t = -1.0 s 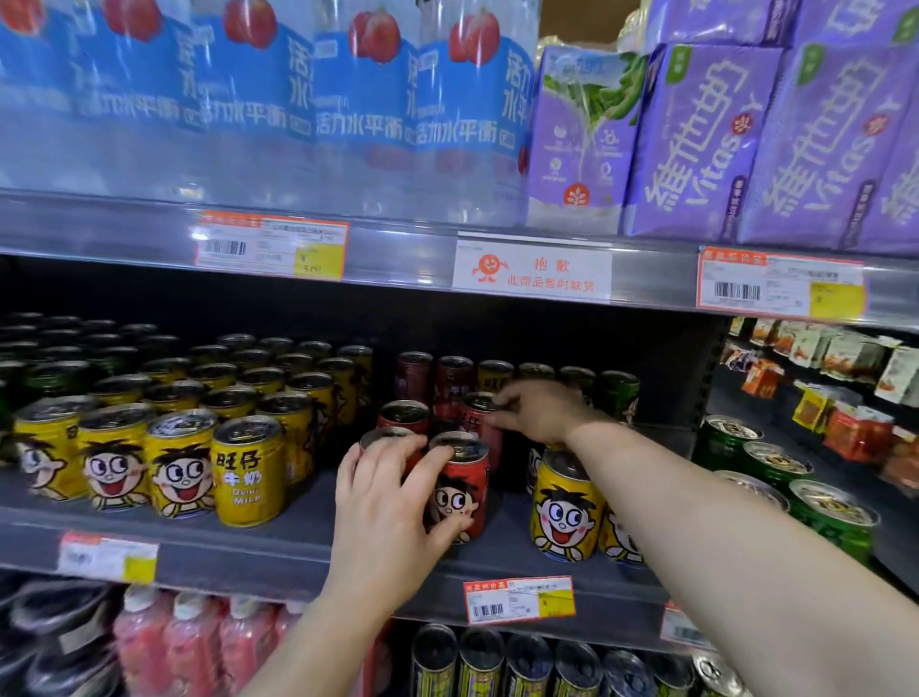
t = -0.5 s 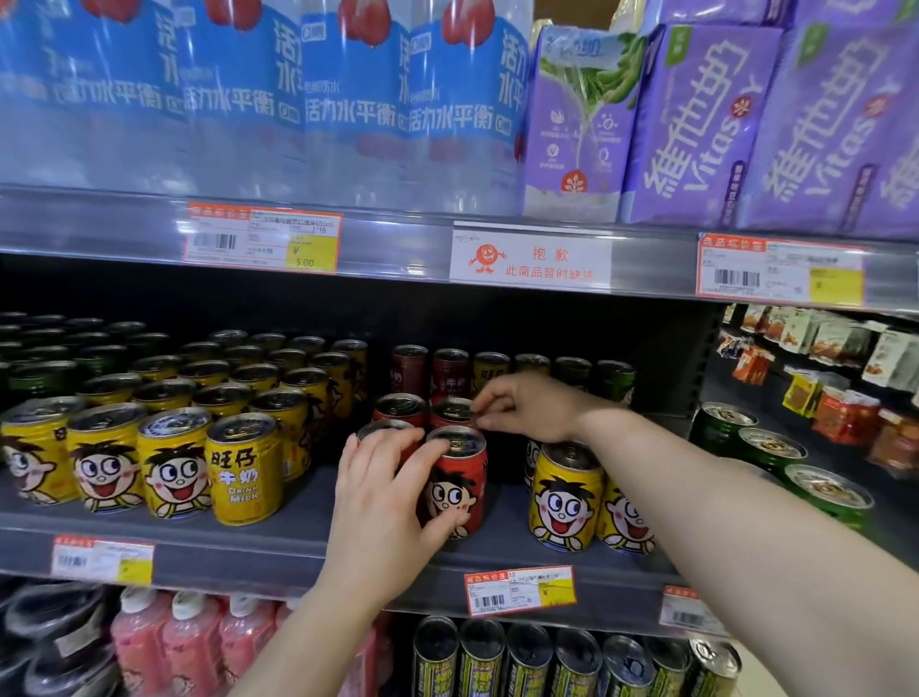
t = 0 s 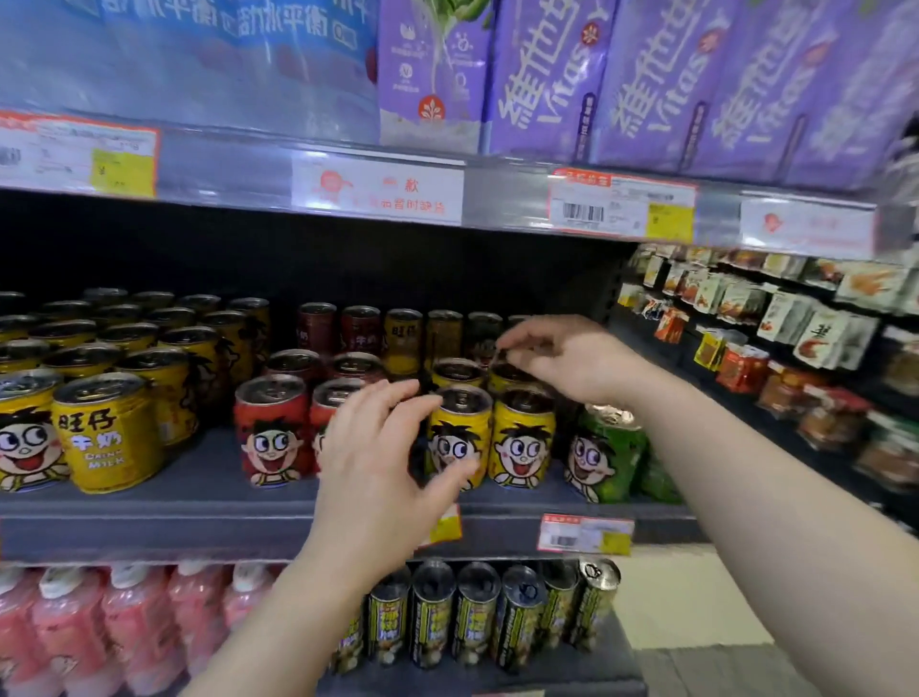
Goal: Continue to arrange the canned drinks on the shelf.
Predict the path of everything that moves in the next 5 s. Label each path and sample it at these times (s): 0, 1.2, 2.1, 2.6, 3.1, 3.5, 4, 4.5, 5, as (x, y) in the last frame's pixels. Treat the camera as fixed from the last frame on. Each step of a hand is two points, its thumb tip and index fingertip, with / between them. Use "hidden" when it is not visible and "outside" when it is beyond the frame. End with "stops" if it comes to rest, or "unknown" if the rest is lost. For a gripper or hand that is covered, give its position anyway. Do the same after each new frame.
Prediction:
green cartoon drink can: (661, 481) (714, 455) (691, 445) stops
green cartoon drink can: (612, 364) (612, 364) (612, 364) (612, 364) (612, 364) (612, 364) (614, 361) (594, 363) (579, 377)
left hand: (472, 459)/(436, 399) (636, 471)/(591, 399) (632, 468)/(586, 404) (715, 511)/(675, 434) (691, 513)/(671, 435) (689, 515)/(673, 440) (649, 489)/(617, 437) (600, 459)/(552, 424) (601, 462)/(553, 425)
right hand: (507, 354)/(494, 344) (685, 452)/(662, 403) (684, 431)/(659, 397) (651, 370)/(638, 372) (639, 363)/(629, 366) (645, 368)/(628, 373) (623, 348)/(621, 335) (589, 360)/(586, 343) (588, 382)/(585, 372)

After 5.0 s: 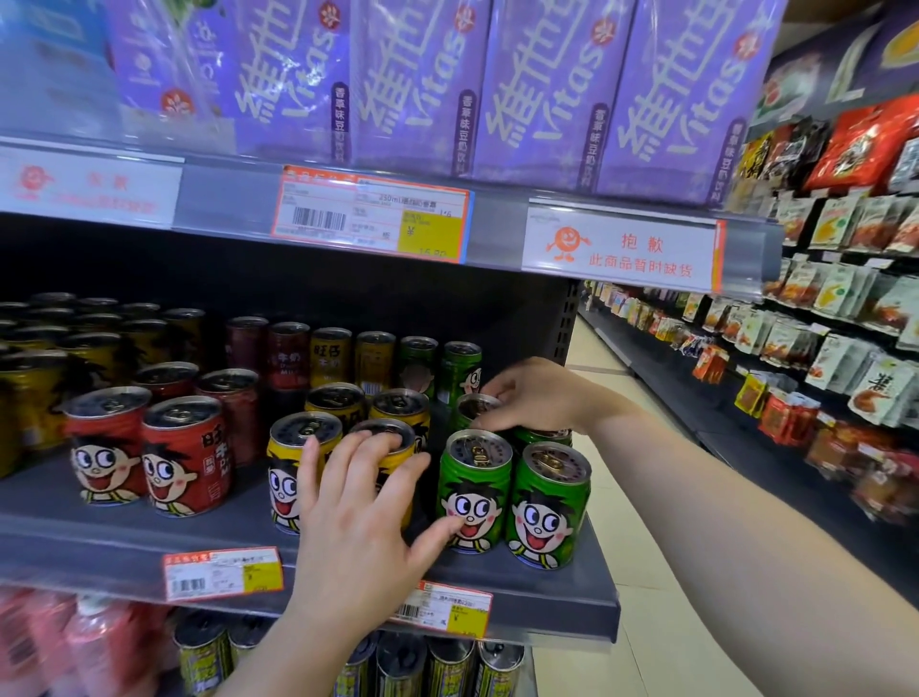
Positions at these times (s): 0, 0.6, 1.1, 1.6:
left hand: (456, 518)/(417, 468) (463, 522)/(421, 484) (460, 526)/(426, 471) (325, 491)/(305, 403)
right hand: (473, 421)/(489, 408) (478, 411)/(473, 395) (491, 386)/(478, 382) (364, 463)/(390, 413)

